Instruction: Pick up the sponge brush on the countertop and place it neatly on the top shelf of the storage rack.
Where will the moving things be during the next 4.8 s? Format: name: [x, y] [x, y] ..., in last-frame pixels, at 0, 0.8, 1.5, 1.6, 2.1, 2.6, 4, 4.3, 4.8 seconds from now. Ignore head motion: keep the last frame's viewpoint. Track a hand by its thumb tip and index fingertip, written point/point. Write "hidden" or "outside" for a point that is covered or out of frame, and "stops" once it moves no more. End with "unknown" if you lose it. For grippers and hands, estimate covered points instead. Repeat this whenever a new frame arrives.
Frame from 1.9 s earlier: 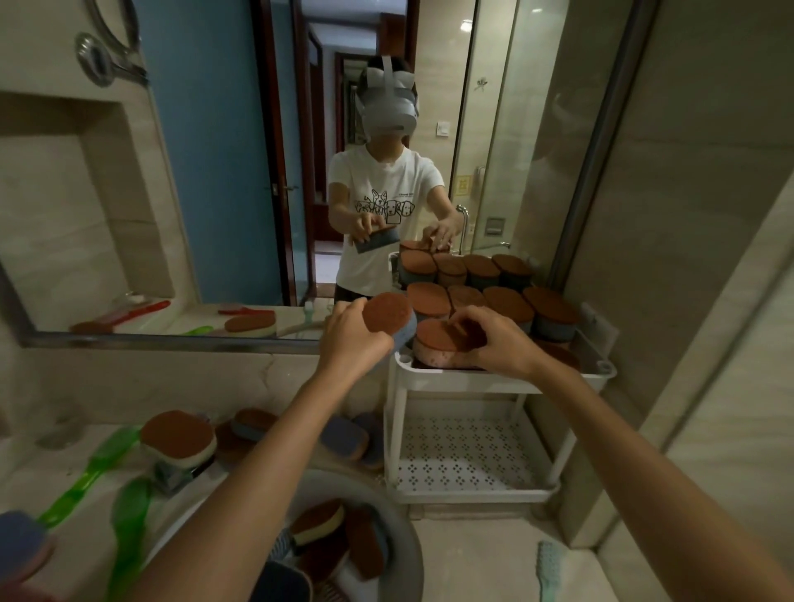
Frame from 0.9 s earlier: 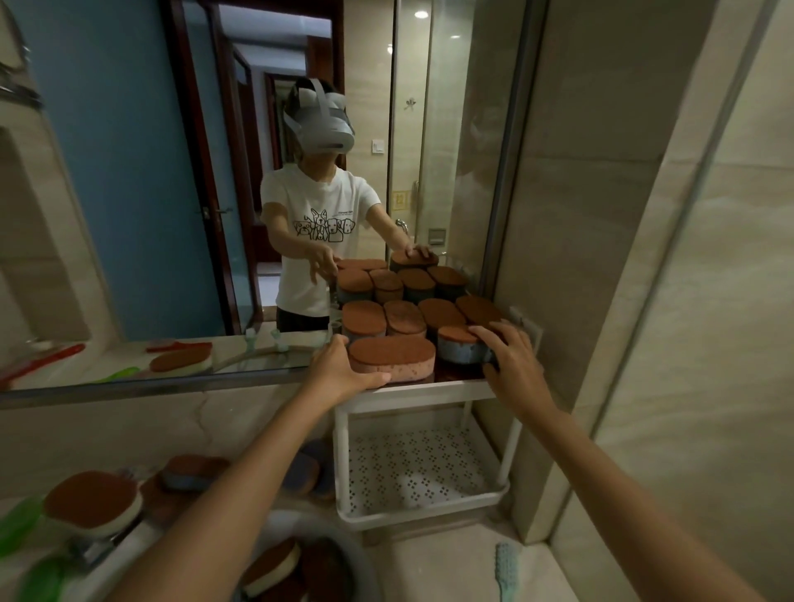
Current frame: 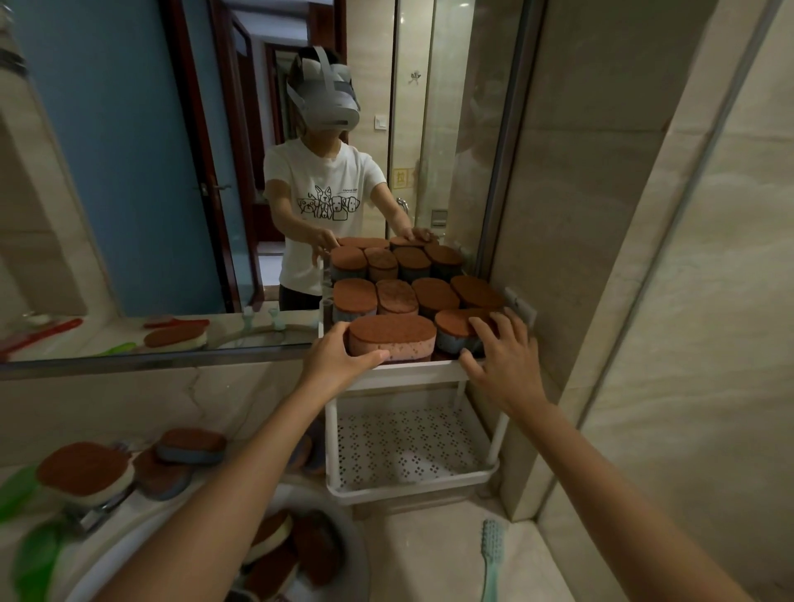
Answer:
yellow sponge with brown top: outside outside outside outside outside outside [220, 304] [320, 257] [357, 278]
blue sponge with brown top: [319, 546] [319, 546] [319, 546] [319, 546] [319, 546] [312, 534] [284, 301] [377, 261] [412, 274]
left hand: [387, 350]/[361, 325] [381, 349]/[345, 315] outside outside outside [204, 586]/[203, 593] [207, 277]/[209, 277] [307, 227]/[282, 231] [342, 250]/[328, 251]
right hand: [462, 350]/[474, 327] [427, 351]/[433, 331] outside/[247, 601] outside/[243, 598] outside/[242, 588] [291, 546]/[303, 524] [268, 302]/[301, 261] [374, 247]/[397, 237] [411, 260]/[429, 261]

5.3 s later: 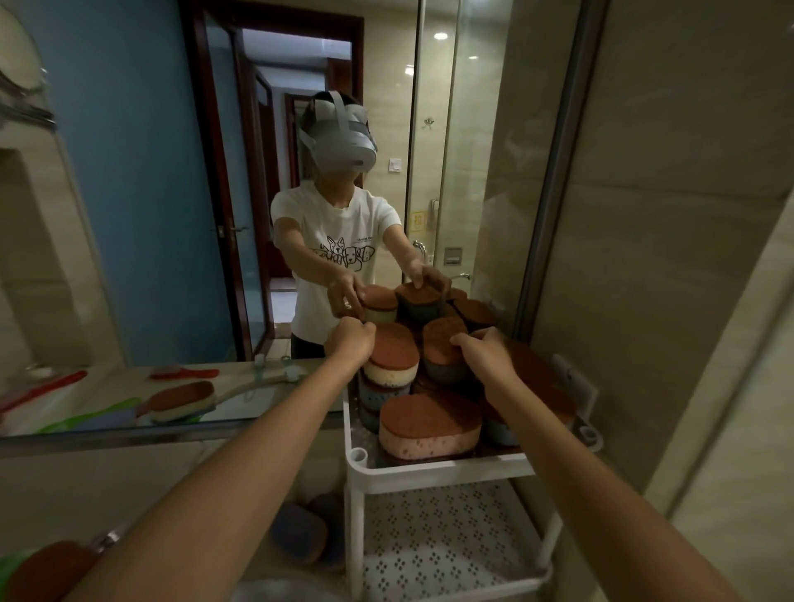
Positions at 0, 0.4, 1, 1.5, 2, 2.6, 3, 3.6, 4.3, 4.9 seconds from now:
yellow sponge with brown top: [391, 354] [393, 357] [394, 359] [399, 359] [421, 378] stops
blue sponge with brown top: [445, 348] [436, 350] [432, 352] [427, 353] hidden hidden hidden hidden hidden hidden
pink sponge with brown and purple faces: outside outside outside outside outside outside outside outside outside [271, 368]
yellow sponge with brown top: [52, 572] [52, 572] [52, 572] [52, 572] [52, 572] [52, 572] [42, 577] outside outside [371, 340]
left hand: [364, 324]/[363, 336] [382, 321]/[371, 327] [382, 337]/[359, 321] [382, 336]/[375, 318] [330, 322]/[344, 336] outside outside outside outside [260, 349]/[253, 355]
right hand: [454, 333]/[470, 333] [447, 331]/[454, 321] [437, 339]/[442, 321] [429, 345]/[424, 333] [398, 344]/[398, 329] outside outside/[21, 598] outside outside [360, 360]/[401, 332]

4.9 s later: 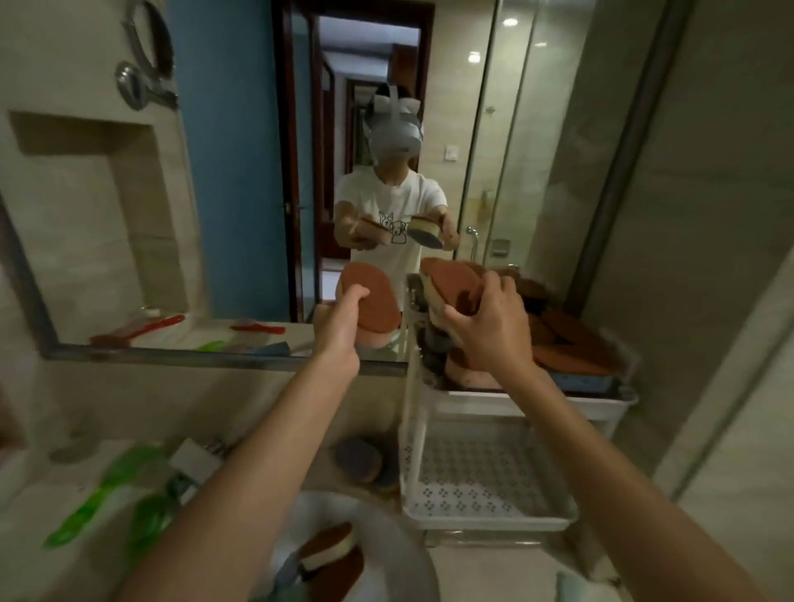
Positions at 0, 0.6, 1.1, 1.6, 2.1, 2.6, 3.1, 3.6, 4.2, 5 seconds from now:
pink sponge with brown and purple faces: [370, 304] [479, 266] [472, 278] [475, 280] [525, 270] [576, 304] [569, 311] stops
yellow sponge with brown top: [452, 288] [541, 302] [531, 311] [524, 308] [537, 316] stops
left hand: [365, 287]/[353, 295] [478, 249]/[479, 252] [466, 262]/[473, 269] [469, 263]/[474, 268] [526, 255]/[533, 256] [544, 312]/[529, 293] [540, 317]/[525, 298] [537, 283]/[531, 283] [307, 474]/[316, 487] [302, 554]/[310, 529]
right hand: [443, 302]/[475, 284] [532, 282]/[564, 281] [521, 288]/[523, 294] [517, 302]/[516, 304] [517, 291]/[534, 260] [566, 298]/[576, 292] [561, 326]/[566, 301] [569, 316]/[565, 313] [355, 502]/[347, 500] outside/[318, 571]

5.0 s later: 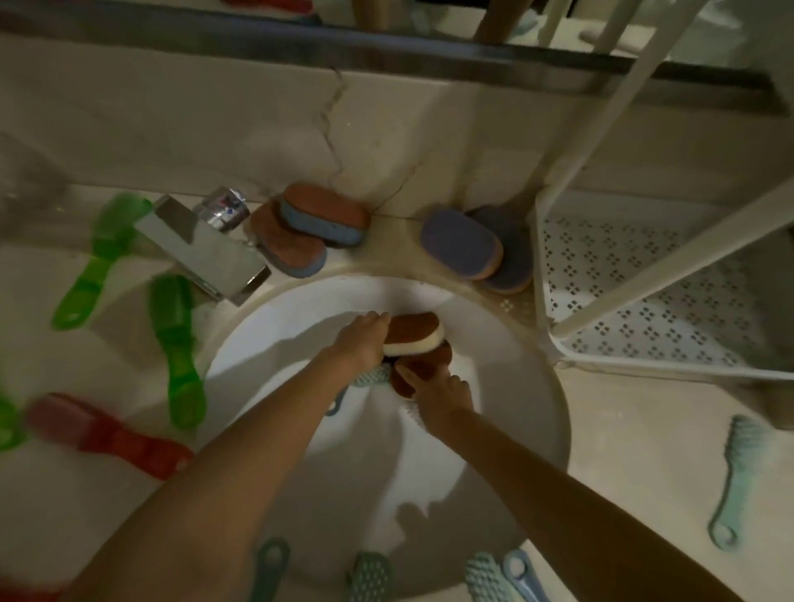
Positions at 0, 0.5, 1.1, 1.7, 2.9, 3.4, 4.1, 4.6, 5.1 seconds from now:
yellow sponge with brown top: [412, 334] [413, 331] [378, 303] hidden hidden hidden hidden hidden hidden
yellow sponge with brown top: [422, 369] [425, 361] [450, 320] hidden hidden hidden outside hidden hidden
left hand: [380, 345]/[387, 315] [405, 357]/[394, 309] [387, 345]/[351, 290] unknown
right hand: [416, 403]/[400, 360] [398, 375]/[433, 357] [423, 358]/[461, 325] unknown

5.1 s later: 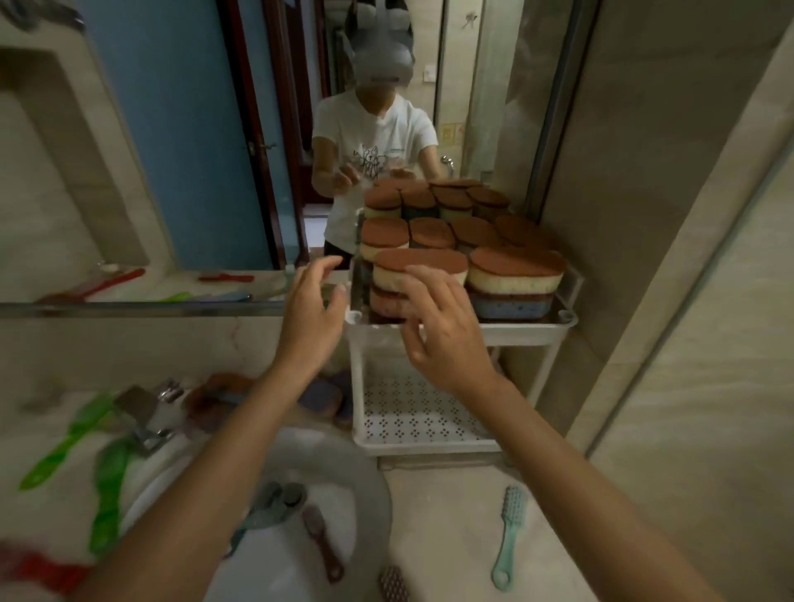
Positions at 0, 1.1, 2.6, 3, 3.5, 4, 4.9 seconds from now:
pink sponge with brown and purple faces: hidden outside outside [172, 261] [364, 197] [388, 213] [393, 218]
pink sponge with brown and purple faces: hidden outside outside [158, 244] [422, 182] [450, 189] [433, 198]
left hand: [339, 278]/[339, 252] outside outside [169, 240]/[149, 253] [347, 179]/[351, 195] [377, 194]/[371, 198] [386, 198]/[383, 206]
right hand: [408, 313]/[398, 282] outside [31, 362]/[68, 343] [191, 280]/[232, 265] [413, 203]/[453, 193] [431, 208]/[473, 196] [421, 203]/[440, 184]

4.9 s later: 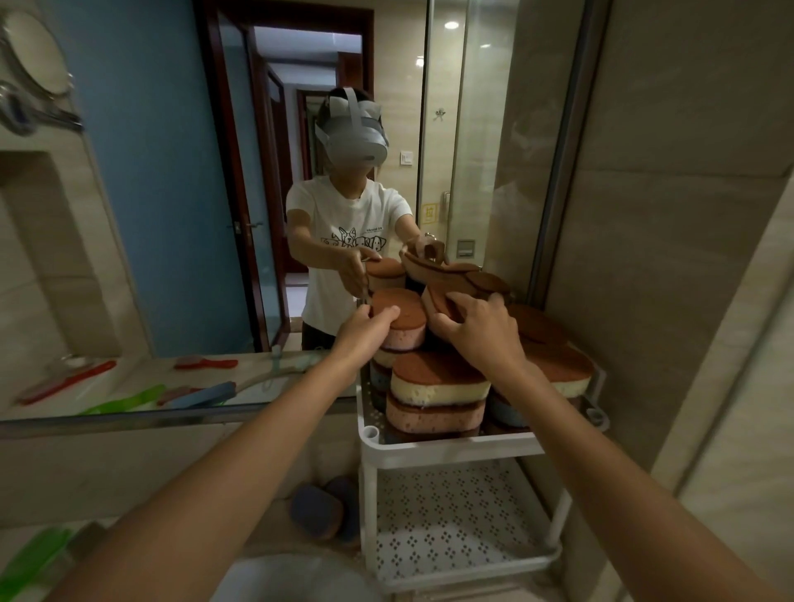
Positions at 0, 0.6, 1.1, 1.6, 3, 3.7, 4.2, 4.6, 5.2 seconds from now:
pink sponge with brown and purple faces: [315, 511] [315, 511] [315, 511] [315, 511] [304, 503] [250, 572] [248, 565] [242, 538] [225, 443]
pink sponge with brown and purple faces: [346, 508] [346, 508] [346, 508] [346, 508] [346, 508] [343, 504] [326, 515] [299, 501] [276, 416]
left hand: [394, 302]/[389, 307] [395, 307]/[375, 292] [391, 295]/[374, 296] [272, 356]/[288, 350] [264, 545]/[269, 548] [244, 536]/[232, 568] [237, 542]/[252, 539] [240, 526]/[253, 515] [207, 439]/[230, 419]
right hand: [434, 309]/[449, 286] [427, 324]/[440, 308] [433, 316]/[446, 302] [332, 423]/[325, 376] [304, 534]/[325, 491] [320, 544]/[350, 505] [328, 538]/[345, 498] [282, 523]/[317, 496] [281, 418]/[298, 396]

